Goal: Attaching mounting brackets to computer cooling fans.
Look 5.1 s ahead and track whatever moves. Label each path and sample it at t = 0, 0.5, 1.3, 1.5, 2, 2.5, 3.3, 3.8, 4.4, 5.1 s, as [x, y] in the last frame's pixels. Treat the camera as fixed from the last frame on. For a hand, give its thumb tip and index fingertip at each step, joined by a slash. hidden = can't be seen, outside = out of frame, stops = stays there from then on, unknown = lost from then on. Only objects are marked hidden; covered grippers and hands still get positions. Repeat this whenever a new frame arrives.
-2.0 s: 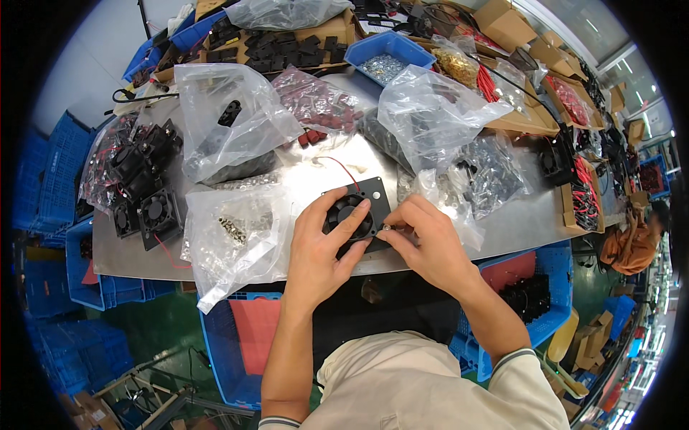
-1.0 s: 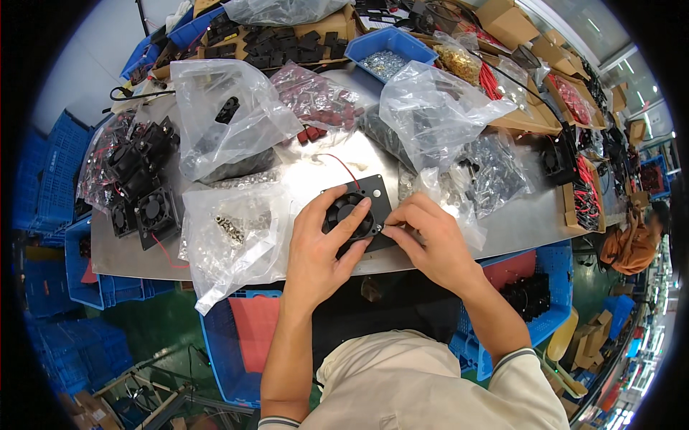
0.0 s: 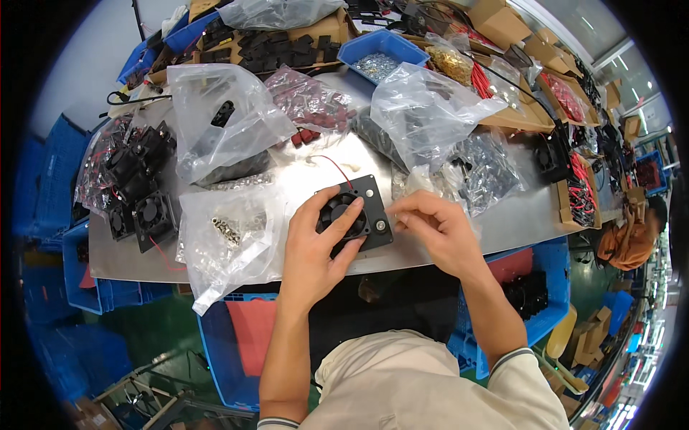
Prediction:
black cooling fan with bracket plate: [353, 215] [352, 213] [351, 213] [351, 213] [351, 213] [356, 216] [140, 141] [150, 149] stops
left hand: [354, 241]/[362, 202] [361, 242]/[365, 201] [361, 242]/[365, 201] [356, 243]/[365, 202] [355, 240]/[363, 200] [368, 243]/[372, 200] [128, 160]/[122, 122] [371, 265]/[375, 246] [303, 172]/[306, 149] [127, 94]/[152, 59]
right hand: [402, 218]/[395, 209] [389, 234]/[381, 221] [385, 234]/[386, 219] [383, 239]/[387, 216] [390, 253]/[388, 226] [425, 236]/[425, 224] [388, 249]/[388, 241] [396, 266]/[393, 257] [319, 329]/[295, 276] [321, 368]/[304, 371]

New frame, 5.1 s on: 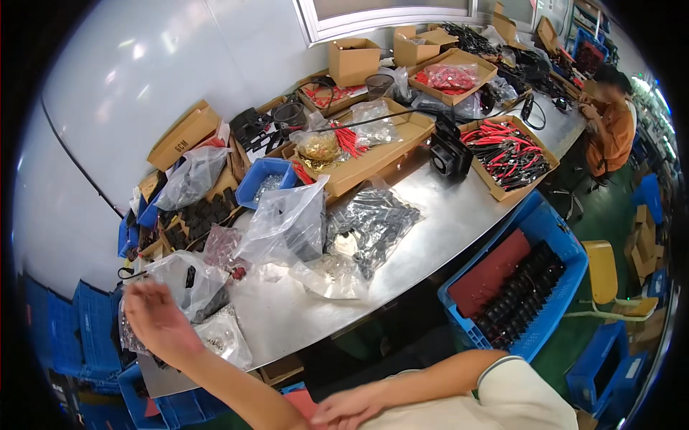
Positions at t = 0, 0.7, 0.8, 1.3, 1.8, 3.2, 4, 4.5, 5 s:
black cooling fan with bracket plate: [451, 154] [454, 147] [454, 149] [307, 319] [292, 321] [290, 315] stops
left hand: [133, 302]/[134, 285] [398, 398]/[403, 382] [384, 384]/[389, 369] [298, 341]/[279, 316] [286, 329]/[269, 310] [420, 424]/[438, 402] [418, 415]/[433, 394] [413, 404]/[423, 381] [417, 399]/[427, 379]
right hand: [311, 419]/[313, 427] [462, 149]/[465, 144] [467, 152]/[468, 151] [342, 331]/[334, 321] [305, 220]/[298, 214] [306, 227]/[303, 216] [312, 207]/[305, 196] [353, 235]/[345, 235] [344, 239]/[344, 223]

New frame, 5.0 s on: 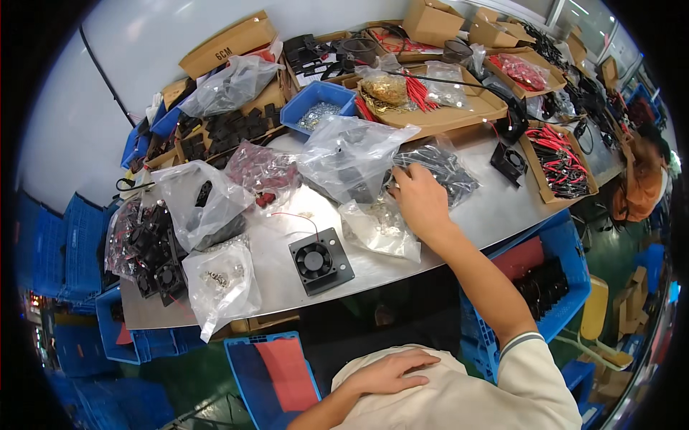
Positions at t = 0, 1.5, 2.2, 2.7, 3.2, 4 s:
black-headed terminal bolt: hidden [391, 189] [432, 160] hidden hidden [372, 299]
left hand: [426, 380]/[439, 360] [414, 371]/[422, 351] [415, 369]/[422, 352] [415, 367]/[421, 351] [402, 352]/[408, 334] [362, 300]/[361, 288]
right hand: [393, 192]/[397, 175] [394, 196]/[393, 185] [432, 153]/[429, 134] [371, 156]/[362, 154] [382, 134]/[384, 134] [377, 305]/[364, 287]

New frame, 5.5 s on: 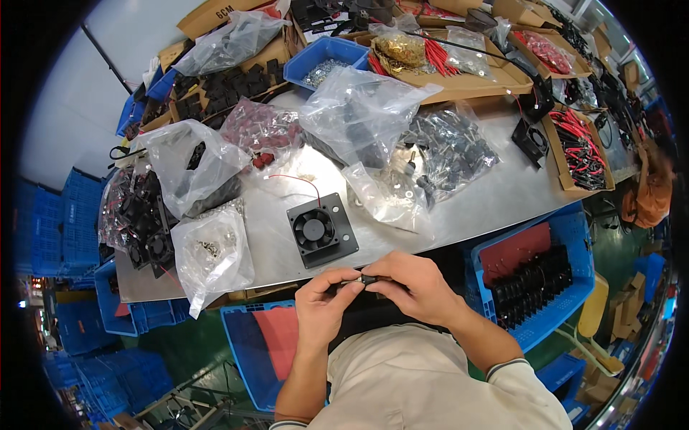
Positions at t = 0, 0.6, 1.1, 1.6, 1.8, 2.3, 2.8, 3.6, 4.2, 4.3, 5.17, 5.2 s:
black-headed terminal bolt: [365, 279] [368, 276] [364, 274] [361, 280] [365, 273] [374, 249] [340, 238] stops
black plastic insulating ring: hidden hidden hidden hidden hidden hidden hidden hidden [188, 138] [186, 140] [330, 207] [333, 213]
left hand: [358, 285]/[355, 270] [335, 283]/[338, 264] [334, 284]/[337, 264] [347, 287]/[344, 265] [353, 286]/[343, 252] [330, 269]/[309, 213] [318, 255]/[310, 210] [329, 245]/[326, 215] [328, 244]/[321, 214] [327, 244]/[320, 213] stops
right hand: [374, 287]/[369, 273] [381, 286]/[375, 265] [376, 285]/[367, 266] [374, 284]/[363, 270] [376, 280]/[369, 263] [380, 260]/[376, 241] [353, 249]/[347, 227] [204, 160]/[198, 160] [194, 148]/[195, 144] [185, 145]/[186, 139] [336, 210]/[331, 203] [337, 214]/[333, 207]

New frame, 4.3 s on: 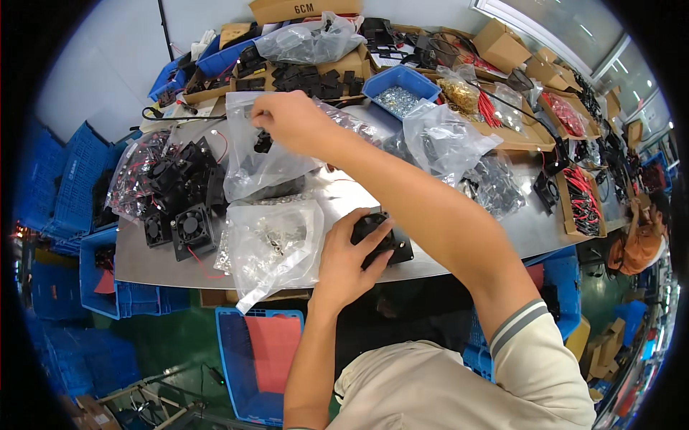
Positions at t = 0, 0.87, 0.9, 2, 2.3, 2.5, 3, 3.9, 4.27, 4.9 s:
black plastic insulating ring: [259, 118] [407, 220] [406, 226] hidden hidden hidden hidden hidden hidden hidden
small silver washer: hidden hidden hidden hidden hidden [443, 221] [458, 208] [404, 221] [405, 244] [405, 244]
right hand: [259, 123]/[258, 118] [413, 223]/[407, 216] [412, 227]/[406, 221] [452, 223]/[448, 220] [442, 230]/[444, 223] [444, 225]/[447, 218] [458, 215]/[458, 207] [404, 227]/[397, 220] [277, 268]/[272, 261] [276, 268]/[270, 260]

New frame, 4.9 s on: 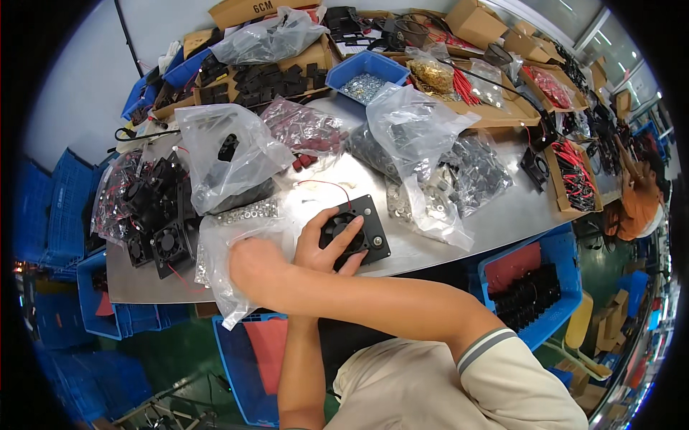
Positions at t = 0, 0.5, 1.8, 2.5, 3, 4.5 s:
small silver nut: hidden [237, 249] [379, 240] [378, 240] [377, 240] [374, 235]
right hand: [254, 276]/[248, 269] [257, 264]/[258, 260] [385, 244]/[379, 234] [386, 244]/[380, 233] [386, 244]/[380, 234] [381, 243]/[376, 230]

